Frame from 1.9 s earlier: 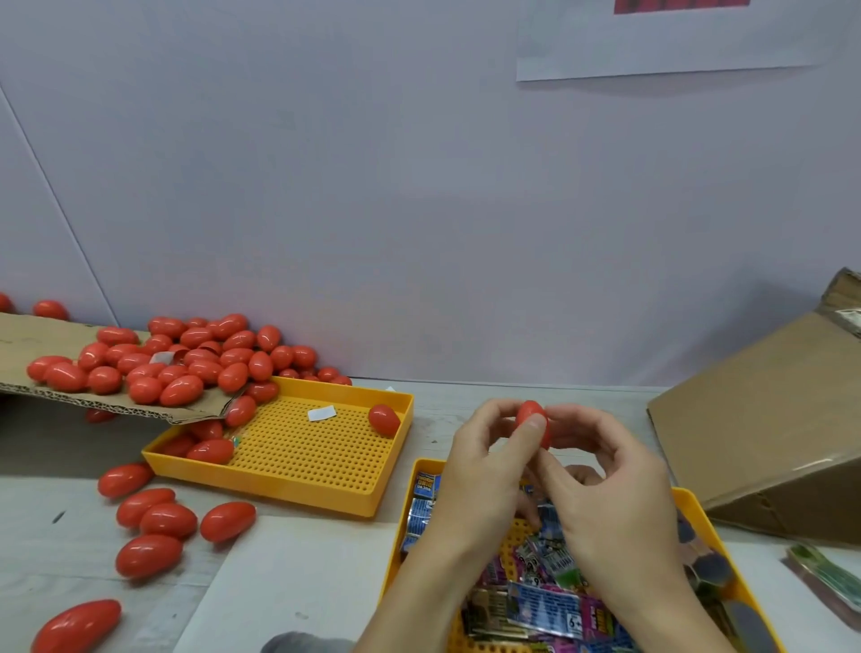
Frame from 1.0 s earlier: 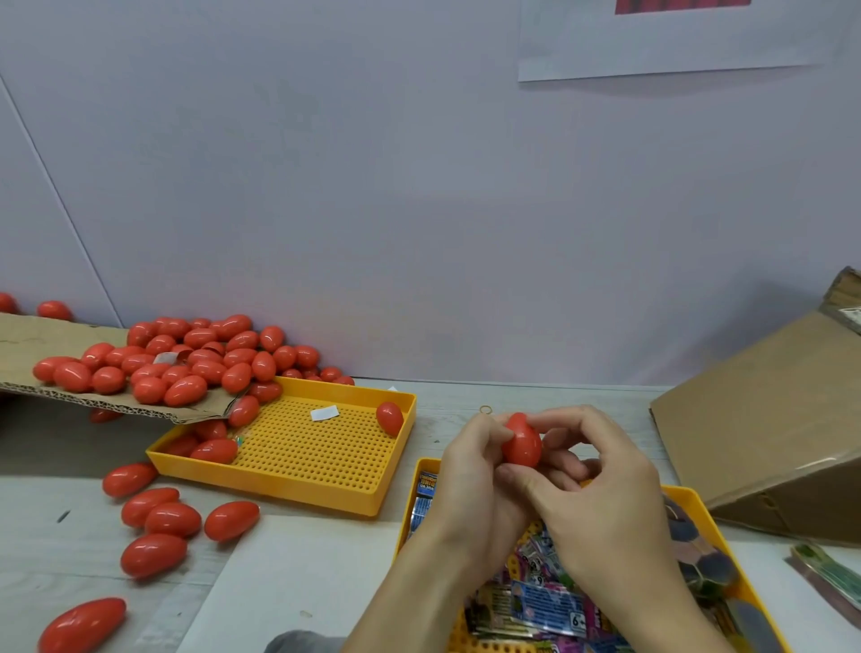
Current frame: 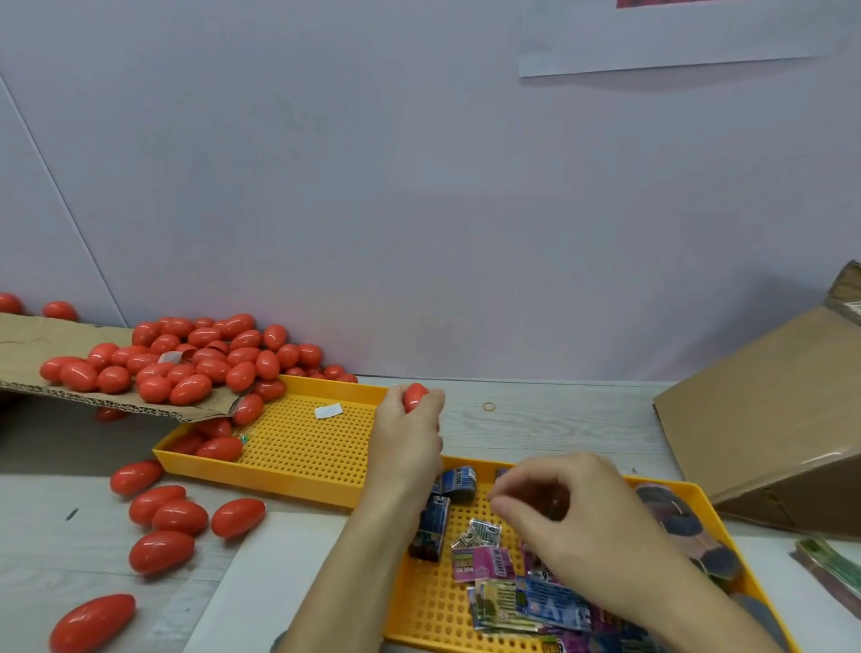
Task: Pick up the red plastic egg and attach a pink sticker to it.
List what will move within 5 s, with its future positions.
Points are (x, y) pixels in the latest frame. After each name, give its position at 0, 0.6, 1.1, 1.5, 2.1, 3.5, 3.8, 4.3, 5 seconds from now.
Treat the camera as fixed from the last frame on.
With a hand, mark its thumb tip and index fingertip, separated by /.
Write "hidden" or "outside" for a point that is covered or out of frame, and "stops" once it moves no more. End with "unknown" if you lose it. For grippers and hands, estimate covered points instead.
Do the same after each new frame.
red plastic egg: (414, 397) (434, 400) (435, 400) (482, 424) (476, 423) (499, 447) (503, 452) (488, 433) (521, 419)
pink sticker sleeve: (482, 564) (478, 558) (515, 503) (544, 461) (539, 443) (547, 438) (548, 443) (547, 430) (562, 413)
left hand: (438, 389)/(440, 402) (456, 391)/(458, 406) (458, 395)/(458, 408) (530, 418)/(514, 440) (537, 427)/(529, 442) (549, 446)/(542, 451) (550, 452)/(543, 459) (537, 429)/(544, 417) (537, 412)/(527, 411)
right hand: (483, 500)/(481, 511) (438, 570)/(455, 542) (474, 502)/(469, 517) (543, 432)/(530, 434) (544, 436)/(543, 440) (565, 408)/(544, 446) (559, 411)/(549, 465) (557, 417)/(539, 427) (574, 408)/(560, 415)

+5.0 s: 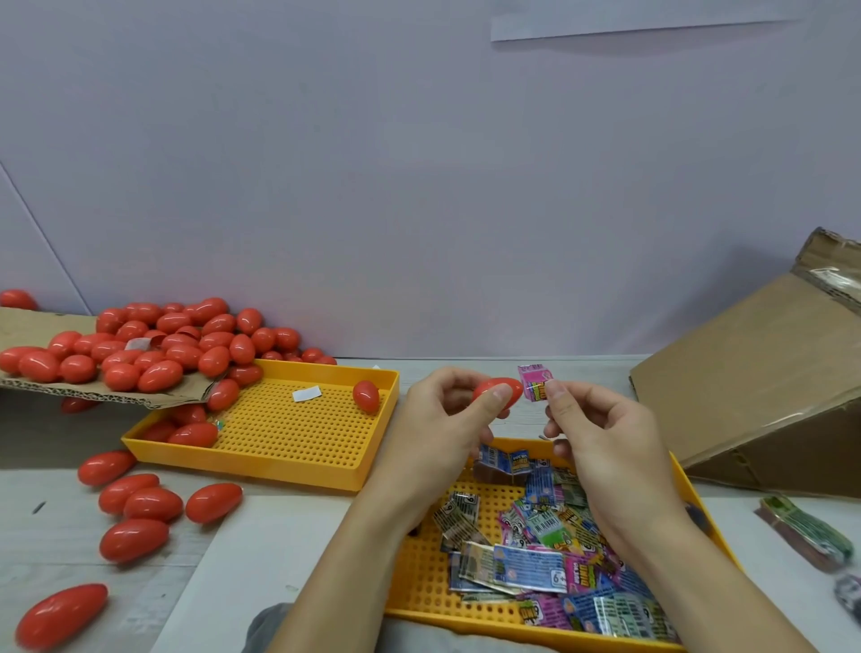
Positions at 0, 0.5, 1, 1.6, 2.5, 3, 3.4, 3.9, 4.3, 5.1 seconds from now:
red plastic egg: (498, 392) (502, 392) (496, 378) (478, 369) (507, 406) (507, 410) (512, 409) (513, 413) (510, 416) (507, 401)
pink sticker sleeve: (535, 382) (536, 380) (538, 379) (539, 378) (520, 394) (521, 399) (528, 404) (532, 407) (527, 410) (520, 390)
left hand: (513, 384)/(504, 384) (519, 400)/(504, 374) (498, 369)/(497, 371) (460, 353)/(499, 374) (522, 392)/(507, 390) (529, 415)/(508, 390) (529, 413)/(514, 391) (533, 426)/(514, 386) (535, 434)/(514, 392) (525, 405)/(518, 382)
right hand: (550, 379)/(537, 387) (551, 378)/(539, 385) (554, 380)/(538, 388) (555, 377)/(538, 386) (532, 394)/(526, 392) (533, 389)/(527, 393) (535, 390)/(531, 387) (535, 388)/(527, 392) (537, 391)/(520, 398) (493, 425)/(518, 387)

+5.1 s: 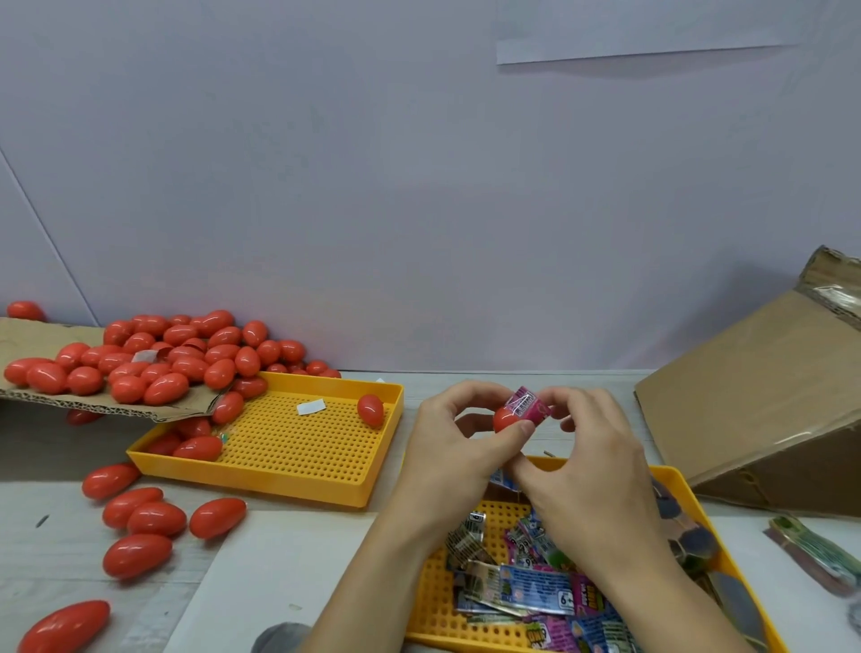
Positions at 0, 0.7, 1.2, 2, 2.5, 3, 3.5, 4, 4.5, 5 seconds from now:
pink sticker sleeve: (526, 407) (508, 412) (504, 407) (522, 416) (505, 421) (510, 427) (512, 426) (524, 428) (505, 408) (508, 412)
left hand: (531, 421)/(524, 398) (529, 409)/(540, 429) (522, 398)/(539, 432) (519, 402)/(545, 432) (539, 409)/(548, 449) (498, 396)/(536, 423) (502, 396)/(535, 425) (529, 403)/(555, 444) (495, 398)/(536, 412) (530, 405)/(504, 415)
right hand: (499, 442)/(524, 403) (494, 446)/(507, 405) (493, 439)/(492, 409) (503, 436)/(505, 405) (496, 456)/(495, 411) (493, 456)/(486, 398) (494, 454)/(491, 397) (499, 446)/(497, 399) (494, 443)/(502, 387) (497, 435)/(508, 413)

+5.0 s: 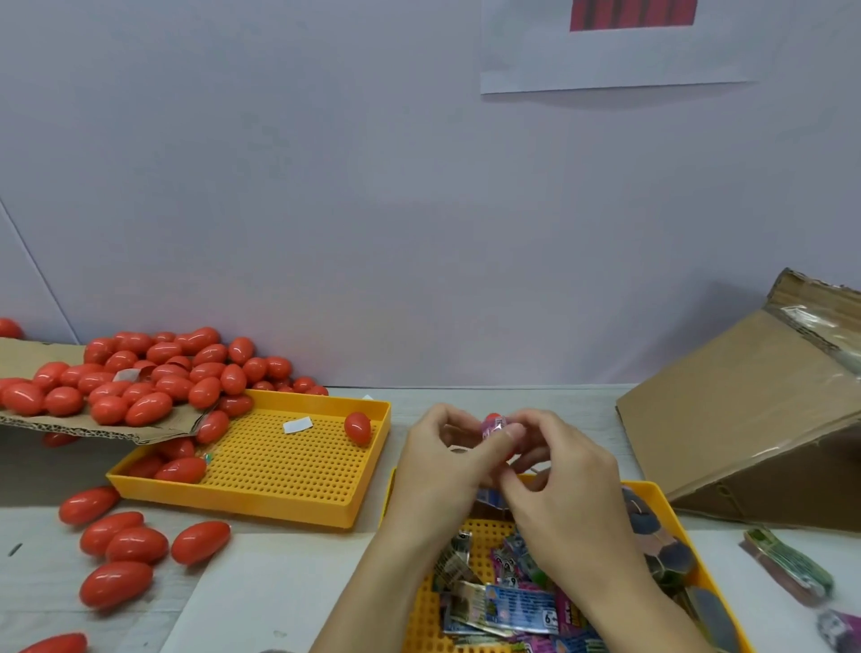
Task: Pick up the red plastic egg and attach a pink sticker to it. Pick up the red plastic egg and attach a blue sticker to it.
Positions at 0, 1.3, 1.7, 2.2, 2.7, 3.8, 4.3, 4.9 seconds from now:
red plastic egg: (358, 428) (358, 427) (387, 431) (436, 438) (443, 438) (459, 446) (493, 481) (472, 464)
blue sticker sleeve: (522, 609) (522, 609) (522, 609) (522, 609) (522, 609) (515, 545) (543, 471) (528, 462)
left hand: (515, 423)/(489, 434) (343, 436)/(367, 393) (365, 391)/(360, 405) (419, 410)/(448, 414) (432, 410)/(455, 416) (457, 416)/(484, 433) (566, 484)/(540, 476) (524, 456)/(510, 476)
right hand: (483, 453)/(493, 432) (523, 479)/(509, 489) (518, 478)/(501, 486) (484, 518)/(494, 536) (455, 647)/(435, 534) (476, 567)/(487, 516) (533, 451)/(520, 468) (536, 465)/(523, 450)

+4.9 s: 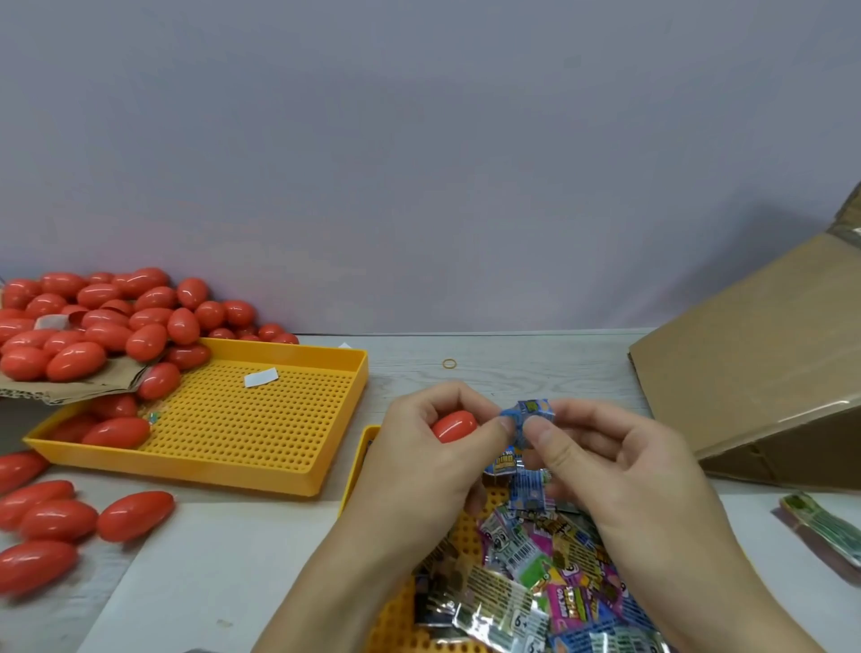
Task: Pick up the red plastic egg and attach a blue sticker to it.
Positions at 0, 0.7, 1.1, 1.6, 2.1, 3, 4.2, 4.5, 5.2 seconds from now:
red plastic egg: (455, 427) (439, 417) (461, 439) (466, 373) (481, 380) (451, 382) (475, 445) (448, 428) (473, 410)
blue sticker sleeve: (526, 420) (504, 437) (559, 414) (550, 411) (550, 412) (549, 412) (537, 424) (516, 425) (554, 407)
left hand: (521, 416)/(503, 441) (494, 406)/(499, 419) (522, 404)/(514, 418) (502, 376)/(467, 350) (522, 401)/(477, 355) (456, 379)/(477, 342) (531, 412)/(545, 431) (504, 413)/(515, 439) (499, 406)/(489, 381)
right hand: (538, 432)/(520, 410) (518, 447)/(513, 446) (563, 416)/(543, 408) (554, 404)/(559, 385) (568, 412)/(563, 381) (550, 407)/(554, 403) (547, 394)/(526, 405) (542, 420)/(510, 422) (576, 390)/(559, 405)

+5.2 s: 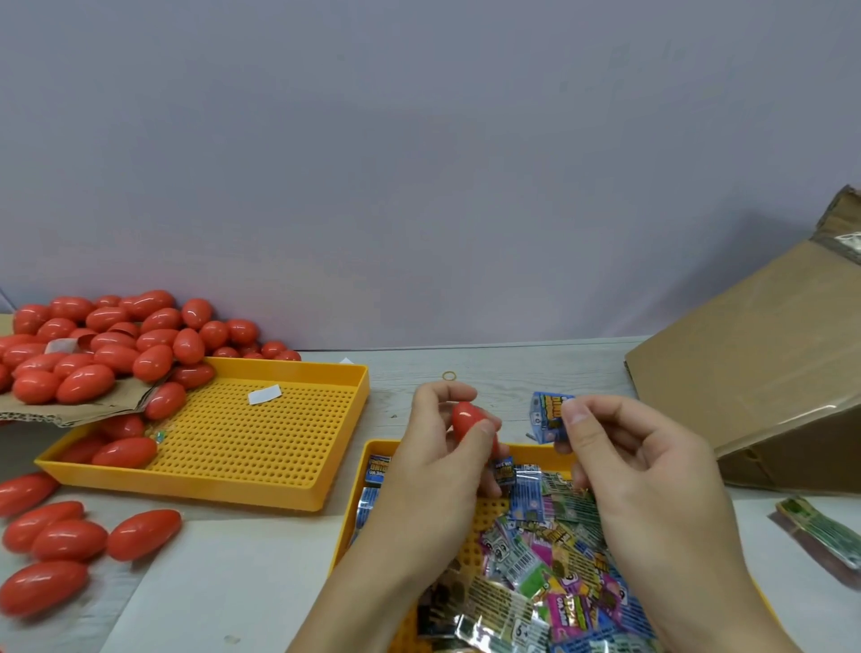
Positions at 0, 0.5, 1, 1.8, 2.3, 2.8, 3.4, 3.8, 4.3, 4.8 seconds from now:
red plastic egg: (471, 423) (511, 432) (502, 423) (512, 428) (525, 446) (508, 438) (517, 427) (520, 428) (516, 447) (514, 448)
blue sticker sleeve: (550, 417) (551, 414) (529, 419) (540, 420) (548, 438) (527, 423) (542, 414) (537, 419) (519, 430) (524, 431)
left hand: (496, 418)/(485, 394) (556, 459)/(529, 408) (530, 436)/(508, 401) (539, 453)/(515, 395) (555, 473)/(525, 395) (547, 455)/(540, 416) (550, 448)/(540, 412) (546, 448)/(533, 414) (524, 409)/(562, 432) (516, 402)/(562, 431)
right hand: (568, 401)/(553, 416) (573, 407)/(554, 400) (549, 419)/(537, 416) (539, 431)/(536, 412) (563, 418)/(542, 402) (521, 429)/(521, 415) (500, 460)/(530, 409) (501, 468)/(527, 407) (495, 480)/(497, 406) (496, 477)/(498, 397)

